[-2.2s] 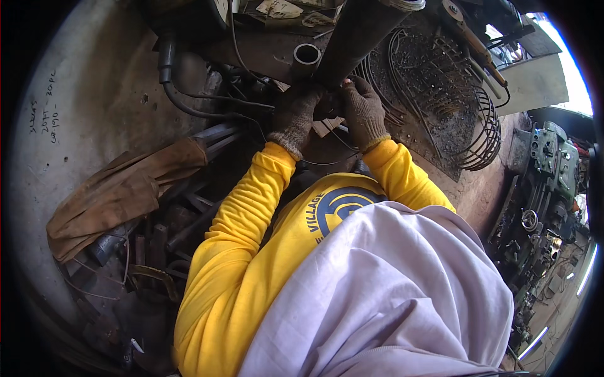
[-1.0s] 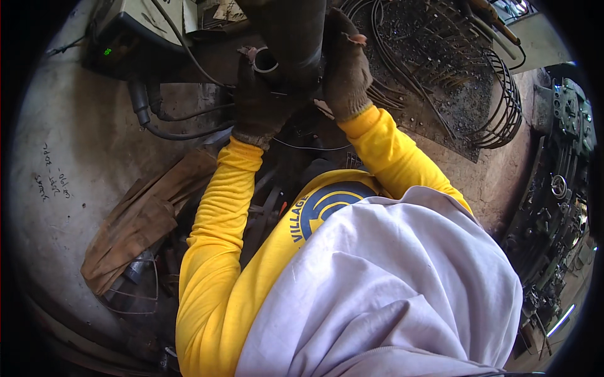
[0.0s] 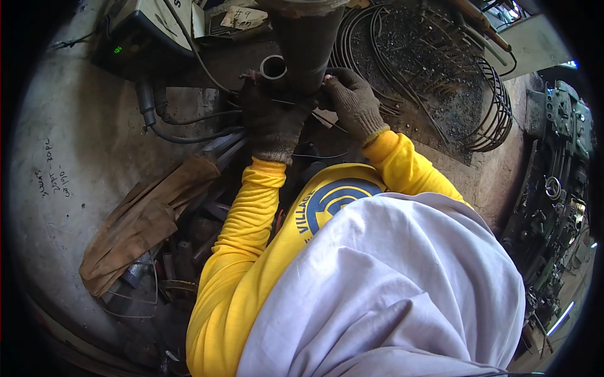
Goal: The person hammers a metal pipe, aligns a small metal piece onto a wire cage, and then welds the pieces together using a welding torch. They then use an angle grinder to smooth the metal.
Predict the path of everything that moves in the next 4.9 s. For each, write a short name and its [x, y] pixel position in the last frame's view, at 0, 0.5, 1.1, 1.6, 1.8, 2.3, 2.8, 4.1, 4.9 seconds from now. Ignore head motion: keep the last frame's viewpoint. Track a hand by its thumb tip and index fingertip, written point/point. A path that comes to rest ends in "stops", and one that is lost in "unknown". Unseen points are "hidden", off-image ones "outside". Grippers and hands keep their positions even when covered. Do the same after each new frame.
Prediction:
small U-shaped metal rod: [300, 104] [302, 115] [321, 159] [317, 137] [310, 134] [298, 113] hidden hidden [301, 99]
left hand: [315, 101]/[270, 71] [291, 115]/[293, 110] [311, 142]/[331, 141] [306, 138]/[307, 128] [296, 136]/[301, 127] [286, 114]/[293, 110] [296, 101]/[299, 92] [297, 91]/[300, 83] [301, 102]/[282, 82]
right hand: [326, 81]/[322, 77] [334, 94]/[326, 86] [330, 130]/[317, 117] [344, 119]/[331, 117] [353, 115]/[332, 119] [318, 106]/[313, 107] [321, 89]/[316, 93] stops

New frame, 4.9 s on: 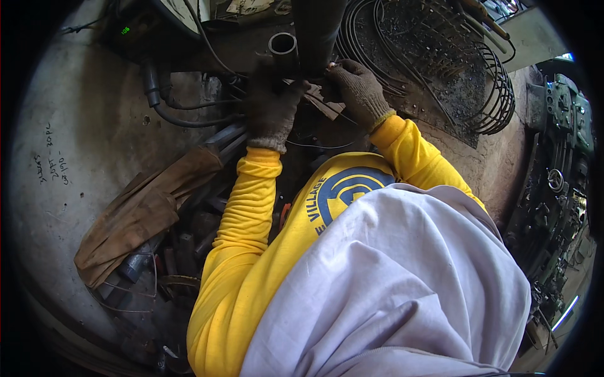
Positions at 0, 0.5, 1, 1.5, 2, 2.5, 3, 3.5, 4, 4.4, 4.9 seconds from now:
small U-shaped metal rod: [307, 79] [318, 80] hidden hidden hidden [300, 108] [365, 108] [486, 123] [549, 140] [554, 156] [558, 150]
left hand: [307, 82]/[288, 63] [316, 85]/[271, 42] [325, 85]/[272, 39] [323, 81]/[278, 42] [305, 92]/[301, 77] [307, 115]/[307, 110] [358, 116]/[356, 123] [483, 112]/[473, 120] [539, 158]/[533, 156] [548, 163]/[542, 167] [556, 137]/[550, 146]
right hand: [329, 67]/[323, 73] [344, 53]/[337, 55] [347, 15]/[317, 7] [347, 15]/[338, 18] [326, 63]/[327, 61] [347, 66]/[339, 64] [399, 109]/[380, 109] [501, 149]/[484, 143] [544, 165]/[538, 155] [549, 185]/[542, 170] [556, 165]/[551, 158]

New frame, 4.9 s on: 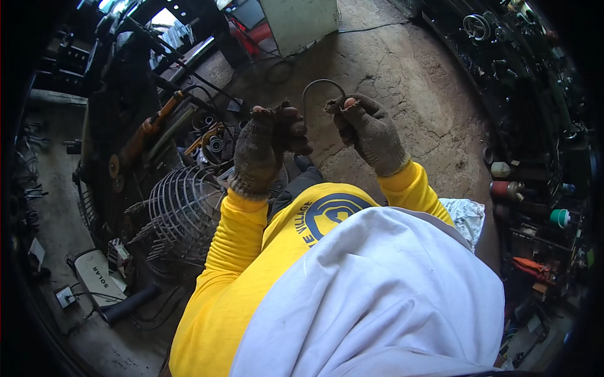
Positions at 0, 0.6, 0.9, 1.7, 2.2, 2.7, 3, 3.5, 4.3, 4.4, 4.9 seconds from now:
small U-shaped metal rod: [322, 81] [272, 33] [238, 49] [231, 90] [206, 137] [223, 188] [220, 188] [220, 203] [206, 203] stops
left hand: [261, 110]/[295, 113] [270, 58]/[279, 63] [251, 70]/[257, 69] [270, 105]/[268, 106] [241, 161]/[240, 155] [246, 197]/[248, 191] [240, 198]/[242, 193] [241, 209]/[240, 208] [242, 202]/[231, 206] stops
right hand: [348, 101]/[332, 107] [302, 34]/[291, 45] [265, 48]/[260, 57] [257, 67]/[252, 85] [238, 122]/[238, 131] [239, 173]/[237, 174] [232, 172]/[232, 173] [299, 102]/[306, 102] [335, 114]/[339, 113] [335, 112]/[338, 111] [330, 109]/[338, 109]

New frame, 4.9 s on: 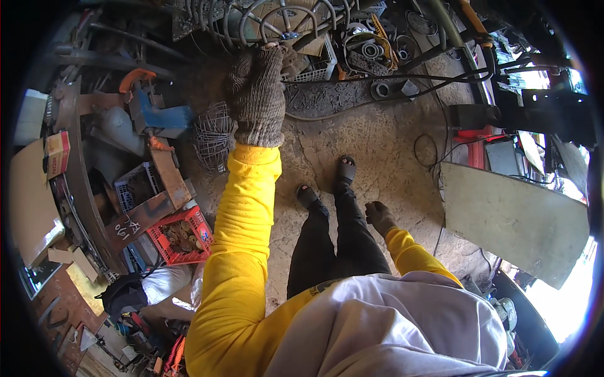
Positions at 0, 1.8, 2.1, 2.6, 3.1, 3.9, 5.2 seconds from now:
black welding electrode holder with rod: hidden hidden [547, 68] [536, 62] [562, 126] [487, 130] [479, 116]
left hand: [272, 62]/[276, 45] [268, 59]/[272, 58] [257, 62]/[260, 53] [272, 63]/[267, 62] [268, 64]/[265, 60] [278, 53]/[283, 44] [285, 68]/[280, 44]
right hand: [370, 203]/[366, 209] [421, 152]/[420, 149] [545, 66]/[543, 76] [539, 54]/[540, 72] [555, 118]/[553, 107] [458, 154]/[454, 118] [450, 142]/[443, 116]

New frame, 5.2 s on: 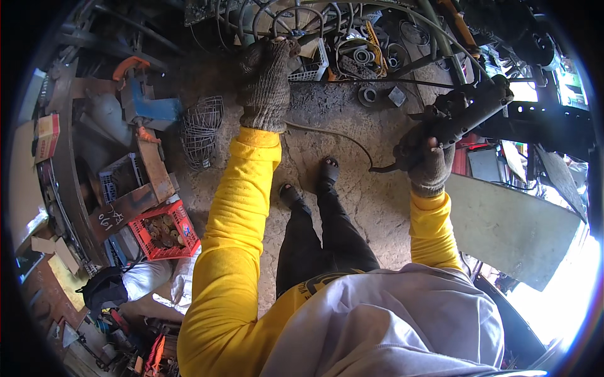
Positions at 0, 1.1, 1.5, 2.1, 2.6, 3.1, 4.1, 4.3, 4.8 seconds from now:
left hand: [284, 65]/[282, 42] [283, 58]/[277, 43] [281, 70]/[279, 43] [283, 60]/[279, 45] [282, 68]/[279, 43] [281, 60]/[280, 42] [280, 51]/[272, 44] [284, 51]/[276, 44] [286, 55]/[278, 44]
right hand: [435, 140]/[429, 118] [432, 136]/[430, 110] [432, 137]/[431, 109] [438, 142]/[435, 119] [436, 146]/[436, 117] [435, 143]/[431, 111] [431, 141]/[439, 109] stops

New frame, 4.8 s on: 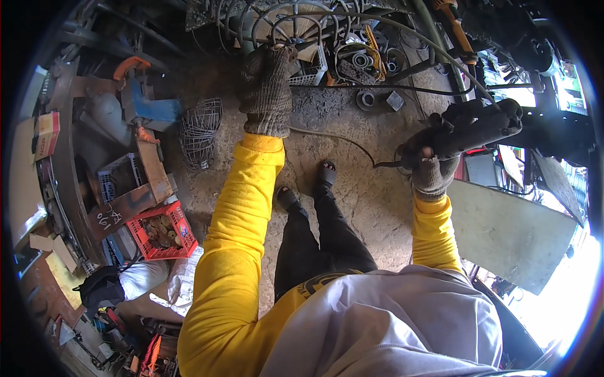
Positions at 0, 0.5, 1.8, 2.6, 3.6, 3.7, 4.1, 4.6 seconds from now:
black welding electrode holder with rod: [467, 131] [469, 131] [474, 155] [468, 134] stops
left hand: [284, 61]/[277, 49] [280, 64]/[274, 55] [269, 60]/[271, 49] [278, 52]/[278, 46] [269, 57]/[281, 54] [269, 57]/[283, 55] [276, 65]/[283, 54] [282, 66]/[274, 47]
right hand: [424, 149]/[436, 114] [425, 149]/[434, 116] [424, 160]/[441, 133] [422, 152]/[435, 116] [423, 154]/[436, 123] [422, 152]/[435, 117] [421, 151]/[435, 111] [417, 142]/[425, 122]

